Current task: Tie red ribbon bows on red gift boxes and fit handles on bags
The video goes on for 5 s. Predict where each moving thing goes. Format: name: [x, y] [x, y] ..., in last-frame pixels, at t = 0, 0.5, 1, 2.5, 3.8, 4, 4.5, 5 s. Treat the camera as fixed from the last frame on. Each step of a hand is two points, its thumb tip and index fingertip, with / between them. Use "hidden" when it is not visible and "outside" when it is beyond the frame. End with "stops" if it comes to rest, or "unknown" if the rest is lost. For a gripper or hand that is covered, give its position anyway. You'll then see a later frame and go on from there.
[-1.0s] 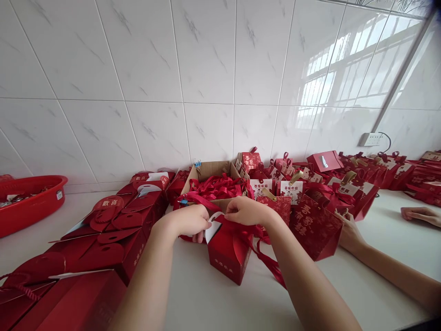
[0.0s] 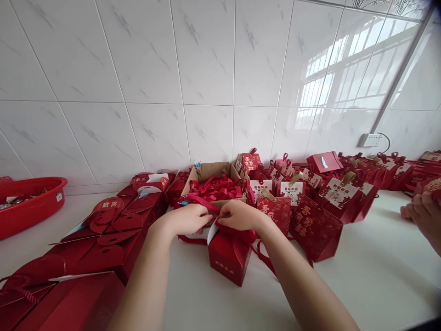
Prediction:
small red gift box: [229, 252] [228, 251] [228, 250] [224, 250] [218, 256] [218, 256] [228, 262] [228, 262]
red satin ribbon: [234, 232] [218, 216] [207, 208] [203, 210] [202, 215] [202, 206] [211, 207] [212, 207]
left hand: [215, 220]/[207, 229] [211, 202]/[208, 210] [182, 170]/[185, 176] [150, 163]/[158, 168] [173, 177]/[176, 173] [187, 179]/[193, 162] [210, 178]/[204, 157] [209, 179]/[204, 155]
right hand: [220, 222]/[225, 228] [225, 218]/[230, 224] [247, 231]/[251, 222] [239, 221]/[256, 222] [260, 171]/[249, 176] [253, 175]/[246, 170] [248, 180]/[243, 161] [254, 180]/[251, 155]

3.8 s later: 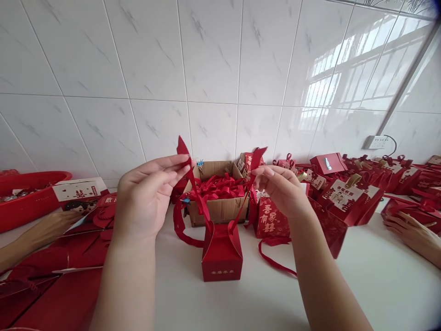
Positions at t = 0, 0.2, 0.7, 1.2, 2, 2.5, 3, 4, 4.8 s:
small red gift box: [222, 254] [222, 254] [232, 260] stops
red satin ribbon: [205, 211] [206, 203] [215, 204] stops
left hand: [177, 173]/[181, 168] [191, 175]/[198, 158] [214, 175]/[209, 153] [213, 176]/[208, 151] [210, 175]/[213, 159] [206, 173]/[203, 151] [207, 173]/[206, 154] [207, 176]/[208, 156] [212, 175]/[210, 154]
right hand: [265, 170]/[253, 174] [258, 173]/[251, 168] [253, 178]/[248, 158] [259, 178]/[257, 153] [271, 172]/[267, 156] [270, 171]/[268, 154] [266, 173]/[265, 155] [268, 171]/[265, 154] [263, 173]/[261, 153]

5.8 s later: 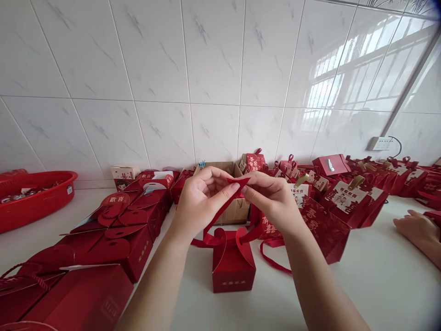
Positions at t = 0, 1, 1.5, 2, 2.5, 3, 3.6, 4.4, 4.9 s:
red satin ribbon: [237, 188] [235, 190] [235, 192] [230, 197] [231, 196] [237, 195] [234, 240] [235, 252] [233, 245]
left hand: [240, 183]/[234, 181] [242, 189]/[234, 192] [238, 191]/[236, 192] [232, 192]/[229, 203] unknown
right hand: [241, 188]/[232, 186] [243, 181]/[234, 187] [243, 183]/[235, 190] [238, 204]/[233, 213] [239, 195]/[231, 202] [261, 183]/[264, 200] [306, 225]/[314, 245] [303, 238]/[300, 227] [244, 229]/[253, 240]

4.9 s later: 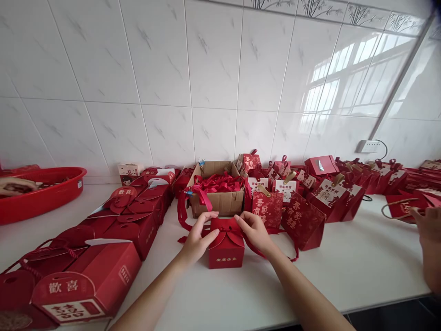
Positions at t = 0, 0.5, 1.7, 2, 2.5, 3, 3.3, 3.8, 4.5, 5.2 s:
red satin ribbon: [226, 229] [227, 232] [230, 234] [230, 233] [231, 233] [231, 231] [231, 226] [231, 211] [230, 217] [231, 219]
left hand: [216, 228]/[217, 219] [219, 230]/[216, 216] [225, 234]/[225, 236] [219, 226]/[208, 243] [220, 232]/[203, 242] [217, 230]/[209, 229] [223, 234]/[222, 221] [236, 220]/[227, 220] [224, 213]/[214, 227] [226, 211]/[217, 229]
right hand: [236, 216]/[243, 226] [233, 222]/[245, 228] [236, 222]/[247, 231] [238, 218]/[248, 228] [241, 221]/[251, 224] [245, 224]/[250, 234] [237, 211]/[237, 218] [230, 204]/[233, 201] [234, 220]/[234, 219] [232, 222]/[229, 223]

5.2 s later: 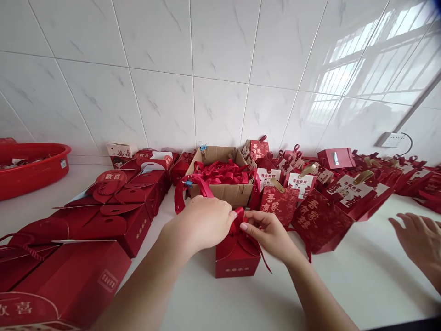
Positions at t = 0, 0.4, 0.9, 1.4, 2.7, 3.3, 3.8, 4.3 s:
small red gift box: [237, 250] [237, 250] [237, 250] [237, 250] [237, 250] [236, 254] [233, 254] [232, 259]
red satin ribbon: [239, 220] [239, 226] [241, 227] [238, 229] [237, 227] [232, 226] [232, 227] [233, 233]
left hand: [234, 212]/[222, 233] [232, 225]/[215, 236] [229, 230]/[213, 241] [228, 233]/[216, 243] [233, 223]/[230, 223] [235, 229]/[234, 227] [228, 228]/[230, 234] [228, 226]/[231, 233]
right hand: [240, 224]/[235, 222] [240, 226]/[239, 230] [243, 226]/[238, 231] [240, 224]/[242, 232] [240, 224]/[247, 220] [239, 229]/[234, 228] [239, 230]/[234, 235] [234, 233]/[236, 246]

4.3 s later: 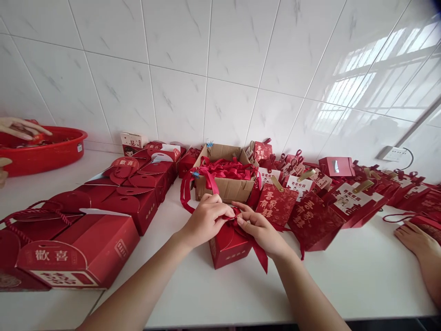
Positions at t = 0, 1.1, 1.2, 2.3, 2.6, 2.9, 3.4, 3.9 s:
small red gift box: [231, 243] [226, 243] [227, 242] [221, 245] stops
red satin ribbon: [234, 220] [234, 219] [235, 219] [220, 228] [219, 232] [221, 232] [221, 233] [221, 236]
left hand: [230, 213]/[232, 220] [230, 220]/[231, 220] [229, 219]/[231, 219] [226, 215]/[230, 204] [226, 210]/[230, 204] [226, 213]/[230, 213] [224, 219]/[224, 221] [230, 223]/[224, 226]
right hand: [235, 218]/[235, 231] [251, 222]/[247, 218] [252, 223]/[249, 215] [244, 227]/[222, 224] [241, 231]/[221, 235] [242, 229]/[222, 236] [242, 229]/[223, 237] [242, 229]/[224, 239]

